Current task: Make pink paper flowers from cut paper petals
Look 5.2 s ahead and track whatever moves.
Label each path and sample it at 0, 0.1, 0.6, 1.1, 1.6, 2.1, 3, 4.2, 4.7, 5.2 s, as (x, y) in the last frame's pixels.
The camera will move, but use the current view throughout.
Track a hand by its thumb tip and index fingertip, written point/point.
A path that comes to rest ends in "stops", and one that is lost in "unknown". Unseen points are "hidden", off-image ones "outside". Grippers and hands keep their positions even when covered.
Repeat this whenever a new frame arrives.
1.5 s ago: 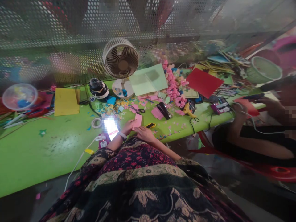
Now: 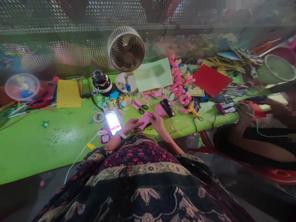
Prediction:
pink paper rectangle: (144, 121) (145, 120) (144, 120) (144, 119) (144, 119) (142, 123) (131, 110) (138, 115) (138, 114) hidden
yellow and black utility knife: (148, 126) (148, 126) (148, 126) (148, 126) (148, 126) (148, 126) (152, 117) (148, 124) stops
left hand: (145, 124)/(144, 123) (145, 124)/(144, 123) (145, 123)/(144, 121) (145, 123)/(144, 120) (145, 124)/(145, 121) (144, 121)/(142, 123) (133, 109)/(129, 112) (139, 113)/(135, 117) (140, 113)/(136, 116) unknown
right hand: (148, 115)/(147, 114) (147, 115)/(147, 113) (148, 114)/(148, 112) (148, 114)/(148, 111) (147, 114)/(148, 111) (144, 117)/(143, 114) (152, 123)/(151, 118) (149, 127)/(142, 123) stops

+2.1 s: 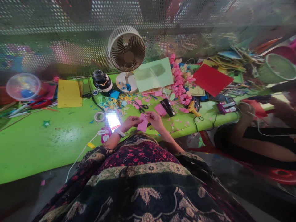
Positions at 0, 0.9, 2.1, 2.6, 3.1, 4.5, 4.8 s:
pink paper rectangle: (143, 123) (131, 110) (138, 115) (139, 114) hidden (141, 116) (144, 120)
yellow and black utility knife: (149, 125) (151, 117) (147, 125) (148, 124) (148, 125) (154, 119) (153, 118)
left hand: (144, 121)/(142, 123) (133, 109)/(129, 112) (140, 113)/(136, 116) (140, 113)/(136, 116) unknown
right hand: (144, 116)/(144, 113) (153, 122)/(151, 118) (150, 127)/(143, 123) (150, 127)/(143, 122) (149, 127)/(143, 122) (146, 121)/(141, 119) (151, 122)/(147, 120)

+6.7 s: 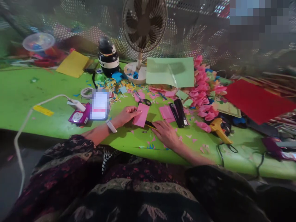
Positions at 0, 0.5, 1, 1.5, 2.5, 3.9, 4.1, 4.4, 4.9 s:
pink paper rectangle: (142, 115) (140, 114) (155, 110) hidden (156, 94) (154, 95) hidden hidden hidden
yellow and black utility knife: (152, 125) (197, 106) (190, 115) hidden hidden hidden hidden (192, 121) (192, 121)
black stapler: (179, 113) (179, 113) (179, 113) (179, 111) (179, 112) (167, 100) (158, 93) (158, 94) (158, 96)
left hand: (143, 113)/(139, 113) (143, 111)/(139, 110) (158, 108)/(153, 108) unknown
right hand: (152, 129)/(149, 123) (191, 108)/(193, 102) (190, 109)/(187, 107) (178, 111)/(182, 101) (177, 112)/(180, 100) (167, 100)/(167, 89) (158, 94)/(156, 86) (160, 98)/(162, 90) (162, 115)/(165, 112)

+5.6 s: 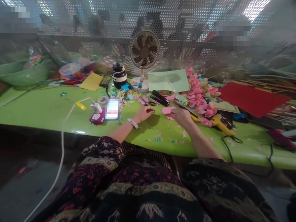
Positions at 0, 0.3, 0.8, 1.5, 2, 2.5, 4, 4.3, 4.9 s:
small pink paper sheet: (168, 111) (169, 111) (146, 109) stops
left hand: (154, 112)/(155, 112) (155, 112)/(154, 112) (145, 102)/(150, 106) (148, 110)/(147, 107) (148, 110)/(149, 105) (149, 110)/(148, 107) (149, 112)/(146, 108) (148, 113)/(146, 107) (145, 110)/(143, 105)
right hand: (169, 114)/(171, 116) (171, 109)/(171, 113) (150, 111)/(147, 111) (150, 106)/(150, 109) (151, 104)/(154, 105) (151, 107)/(154, 112) (146, 111)/(149, 111) (146, 113)/(150, 113) (147, 113)/(150, 115)

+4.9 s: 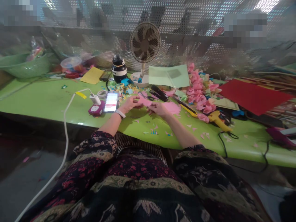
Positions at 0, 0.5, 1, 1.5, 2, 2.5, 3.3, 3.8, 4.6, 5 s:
left hand: (143, 103)/(141, 99) (145, 100)/(143, 101) (144, 100)/(143, 100) (144, 102)/(142, 102) (145, 104)/(143, 103) (145, 104)/(144, 104) (146, 104)/(145, 102) (146, 105)/(147, 104) stops
right hand: (145, 107)/(148, 109) (147, 105)/(147, 107) (146, 106)/(147, 108) (148, 106)/(148, 102) (146, 107)/(144, 106) (144, 108)/(143, 108) (145, 107)/(144, 105) (148, 102)/(150, 105) (149, 102)/(152, 105) (149, 103)/(150, 108)

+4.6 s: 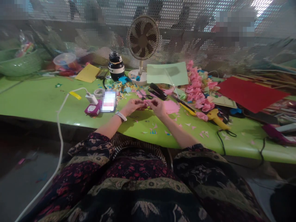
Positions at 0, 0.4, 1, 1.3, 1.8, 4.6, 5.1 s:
black-handled scissors: (146, 97) (146, 97) (146, 97) (146, 97) (142, 96) (153, 107) hidden
small pink paper sheet: (147, 103) (146, 103) (146, 105) (142, 100) (139, 97) (142, 94) (142, 94)
left hand: (146, 105)/(146, 104) (146, 104)/(145, 104) (147, 104)/(146, 106) (143, 99)/(141, 101) (139, 98)/(140, 100) (140, 93)/(138, 96) (141, 93)/(139, 95)
right hand: (147, 101)/(150, 104) (147, 102)/(149, 107) (146, 102)/(148, 108) (151, 98)/(151, 101) (143, 98)/(147, 95) unknown

